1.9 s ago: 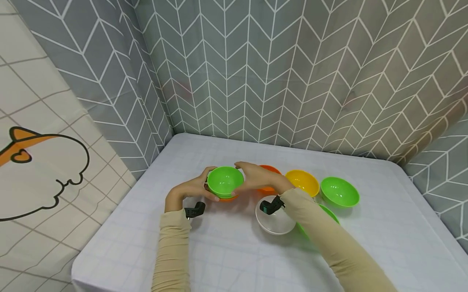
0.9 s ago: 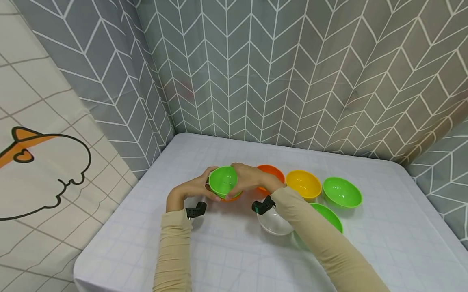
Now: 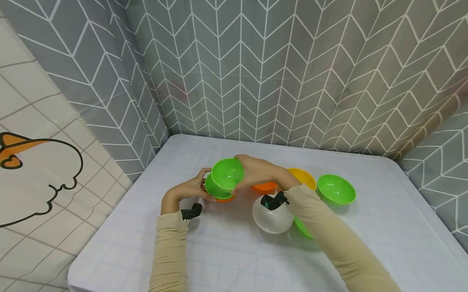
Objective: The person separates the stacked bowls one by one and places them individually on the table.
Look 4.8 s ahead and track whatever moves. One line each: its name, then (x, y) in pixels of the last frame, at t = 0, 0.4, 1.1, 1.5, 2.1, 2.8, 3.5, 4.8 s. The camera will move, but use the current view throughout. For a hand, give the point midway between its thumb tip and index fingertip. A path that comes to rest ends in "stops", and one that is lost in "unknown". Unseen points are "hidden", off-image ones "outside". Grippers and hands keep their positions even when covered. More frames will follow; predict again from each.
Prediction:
green plastic bowl: (228, 174) (243, 179) (269, 191) (290, 199) (324, 202) (365, 217) (361, 229) (365, 231)
right hand: (230, 181) (245, 185) (271, 194) (292, 199) (325, 205) (366, 220) (367, 233) (342, 210)

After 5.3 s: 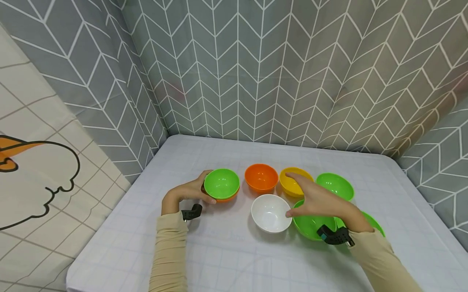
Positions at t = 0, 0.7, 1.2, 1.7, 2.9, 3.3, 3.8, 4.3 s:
green plastic bowl: (222, 184) (222, 184) (221, 184) (220, 184) (234, 185) (247, 199) (266, 224) (275, 250)
right hand: (285, 194) (236, 181) (222, 191) (222, 192) (237, 193) (251, 205) (269, 229) (280, 252)

